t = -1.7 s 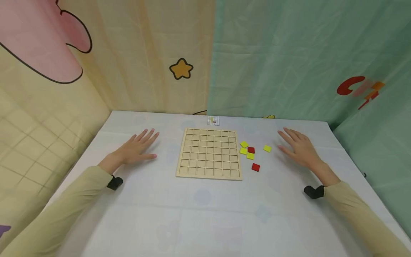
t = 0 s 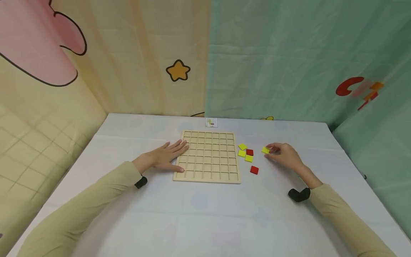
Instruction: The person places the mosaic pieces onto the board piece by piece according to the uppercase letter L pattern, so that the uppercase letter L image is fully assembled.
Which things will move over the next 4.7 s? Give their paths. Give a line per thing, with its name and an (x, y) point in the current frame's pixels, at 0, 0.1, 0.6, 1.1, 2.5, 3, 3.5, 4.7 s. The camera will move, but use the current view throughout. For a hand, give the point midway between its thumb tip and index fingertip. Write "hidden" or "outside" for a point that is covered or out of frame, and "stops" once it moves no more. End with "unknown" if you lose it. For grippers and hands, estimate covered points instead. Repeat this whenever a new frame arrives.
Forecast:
yellow square tile: (265, 151) (265, 151) (265, 151) (265, 151) (231, 138) (212, 138) (202, 139) (201, 141)
right hand: (267, 152) (267, 152) (266, 152) (267, 152) (232, 139) (211, 139) (200, 140) (221, 134)

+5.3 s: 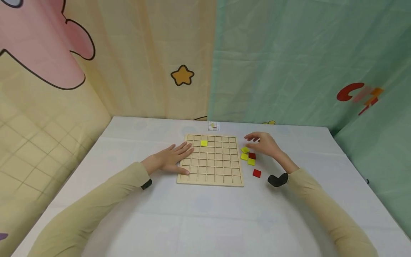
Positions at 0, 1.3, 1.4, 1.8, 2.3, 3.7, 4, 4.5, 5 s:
yellow square tile: (245, 150) (246, 147) (246, 148) (247, 147) (245, 145) (214, 143) (209, 145) (204, 147) (204, 149)
right hand: (244, 142) (245, 148) (246, 148) (247, 149) (247, 147) (214, 144) (208, 146) (204, 148) (203, 149)

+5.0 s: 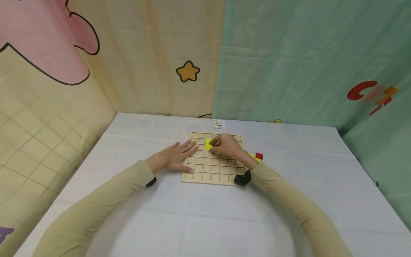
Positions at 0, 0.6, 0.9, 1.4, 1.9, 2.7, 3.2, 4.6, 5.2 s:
yellow square tile: (250, 156) (250, 156) (250, 156) (250, 156) (250, 156) (250, 156) (250, 156) (243, 148) (225, 147)
right hand: (208, 147) (210, 146) (219, 143) (236, 141) (248, 146) (253, 155) (250, 157) (243, 149) (224, 148)

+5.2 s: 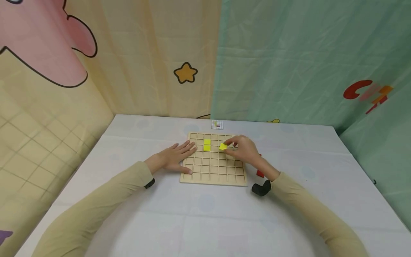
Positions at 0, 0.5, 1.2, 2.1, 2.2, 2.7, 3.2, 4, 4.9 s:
yellow square tile: (223, 147) (212, 151) (207, 154) stops
right hand: (222, 148) (211, 152) (206, 154) (205, 154) (206, 154) (222, 146) (246, 149) (257, 162) (249, 161)

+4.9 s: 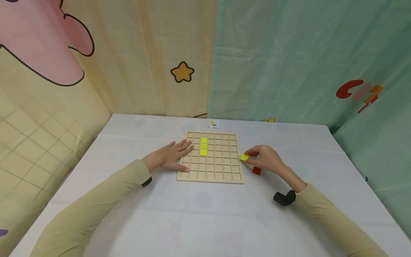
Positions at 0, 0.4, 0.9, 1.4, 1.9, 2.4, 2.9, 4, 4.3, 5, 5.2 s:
yellow square tile: (244, 157) (225, 155) (206, 158) (203, 159) stops
red square tile: (256, 171) (256, 171) (256, 171) (256, 171) (256, 171) (256, 171) (256, 171) (255, 169) (249, 164) (228, 159) (222, 158)
right hand: (245, 159) (225, 157) (206, 159) (202, 161) (209, 158) (237, 153) (255, 164) (257, 171) (251, 167) (229, 160) (223, 160)

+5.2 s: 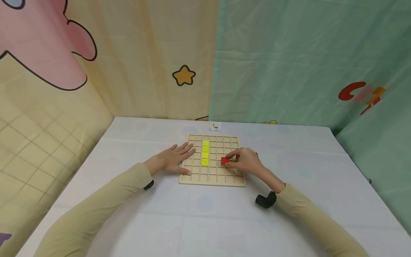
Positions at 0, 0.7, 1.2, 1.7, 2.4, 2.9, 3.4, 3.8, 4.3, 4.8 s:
red square tile: (224, 161) (213, 162) stops
right hand: (225, 162) (212, 163) (212, 164) (228, 160) (255, 152) (256, 156) (256, 157) (256, 158) (254, 158) (247, 157)

